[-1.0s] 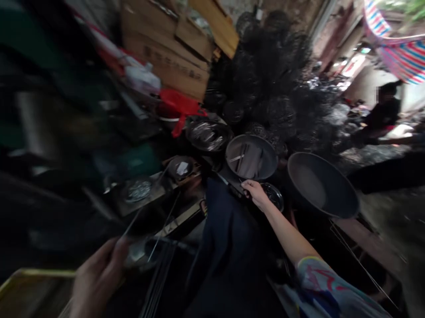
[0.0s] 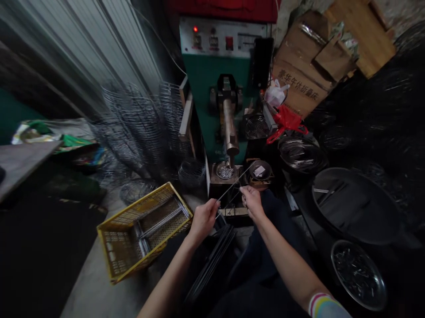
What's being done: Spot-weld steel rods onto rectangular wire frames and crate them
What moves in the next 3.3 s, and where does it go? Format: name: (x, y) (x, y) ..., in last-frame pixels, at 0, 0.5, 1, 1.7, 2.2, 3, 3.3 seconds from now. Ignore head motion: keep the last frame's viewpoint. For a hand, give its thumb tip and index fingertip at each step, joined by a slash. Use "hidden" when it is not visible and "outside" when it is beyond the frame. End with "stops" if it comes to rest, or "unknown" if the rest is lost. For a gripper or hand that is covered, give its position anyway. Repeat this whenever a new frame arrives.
rectangular wire frame: (232, 188) (230, 186) (229, 181) (227, 175) (228, 176) (231, 173) (221, 195)
small metal pin: (240, 188) (236, 184) (234, 178) (232, 173) (232, 173) (237, 169) hidden
left hand: (218, 204)/(216, 213) (218, 207)/(218, 214) (217, 201)/(218, 208) (216, 196)/(216, 203) (217, 194)/(217, 203) (219, 183)/(221, 191) (206, 211)/(206, 214)
right hand: (240, 187)/(243, 192) (236, 184)/(238, 186) (234, 178)/(236, 180) (232, 174)/(235, 177) (232, 173)/(235, 177) (238, 168)/(240, 172) (237, 208)/(239, 209)

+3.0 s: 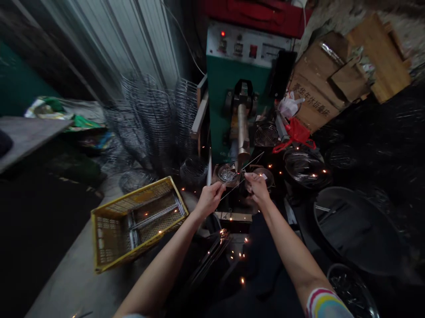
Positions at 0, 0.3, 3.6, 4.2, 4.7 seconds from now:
rectangular wire frame: (238, 178) (225, 199) hidden hidden hidden
rectangular wire frame: hidden hidden hidden (248, 221) (260, 262)
left hand: (224, 186)/(224, 194) (207, 212)/(206, 216) (189, 244)/(186, 246) (204, 281)/(206, 260) (215, 314)/(208, 277)
right hand: (245, 174)/(246, 178) (238, 214)/(239, 216) unknown

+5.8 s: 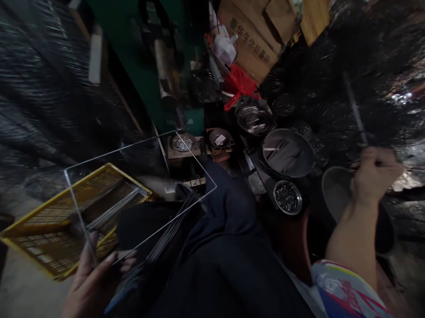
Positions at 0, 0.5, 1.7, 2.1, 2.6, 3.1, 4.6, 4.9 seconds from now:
rectangular wire frame: (146, 190) (169, 190) (195, 189) (199, 186) (204, 180) (203, 183) (193, 183) (193, 181)
straight steel rod: (355, 110) hidden (253, 162) (197, 168) (201, 166) (205, 170) (199, 169) (192, 172)
left hand: (123, 256)/(99, 235) (138, 252)/(122, 228) (151, 244)/(139, 225) (160, 236)/(147, 222) (169, 227)/(155, 214) (168, 228)/(155, 214) (155, 236)/(143, 221) (155, 235)/(142, 221)
right hand: (368, 152)/(354, 157) (288, 238)/(288, 240) (259, 195)/(254, 172) (215, 214)/(202, 193) (214, 211)/(203, 190) (220, 208)/(209, 192) (211, 210)/(202, 192) (211, 217)/(197, 199)

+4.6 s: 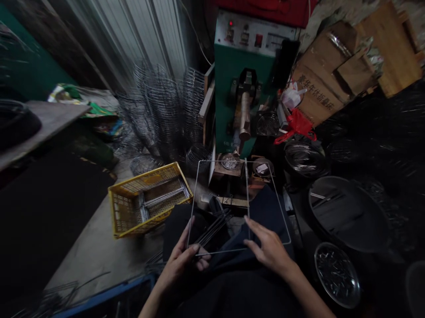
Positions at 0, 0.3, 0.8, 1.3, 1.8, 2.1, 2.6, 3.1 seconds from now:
rectangular wire frame: (238, 205) (239, 204) (241, 201) (241, 197) (245, 196) (240, 194) (241, 170) (232, 139)
straight steel rod: (248, 194) (241, 195) (242, 194) (243, 193) (243, 191) (241, 192) (242, 168) (233, 135)
left hand: (199, 242)/(191, 222) (200, 242)/(191, 221) (203, 241)/(193, 220) (203, 239)/(193, 219) (205, 238)/(196, 218) (209, 232)/(200, 213) (211, 200)/(200, 184) (211, 159)/(201, 147)
right hand: (248, 241)/(245, 217) (247, 249)/(240, 223) (249, 252)/(241, 224) (251, 248)/(242, 221) (250, 246)/(242, 218) (247, 239)/(237, 218) (246, 205)/(241, 185) (245, 159)/(246, 148)

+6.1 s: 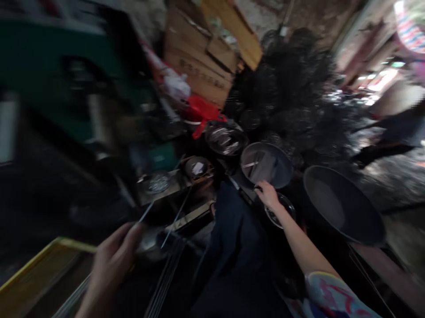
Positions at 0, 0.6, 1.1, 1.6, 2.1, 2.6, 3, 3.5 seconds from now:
rectangular wire frame: hidden (140, 203) (127, 200) (121, 199) (119, 198) (117, 200) (120, 193) (126, 185)
small metal pin: hidden (151, 198) (135, 196) (131, 192) (130, 190) (131, 190) (136, 184) (138, 180)
right hand: (256, 190)/(254, 189) (149, 193)/(156, 198) (134, 194)/(144, 196) (131, 191)/(140, 194) (130, 189)/(138, 191) (132, 187)/(139, 190) (135, 182)/(146, 186) (136, 177)/(146, 181)

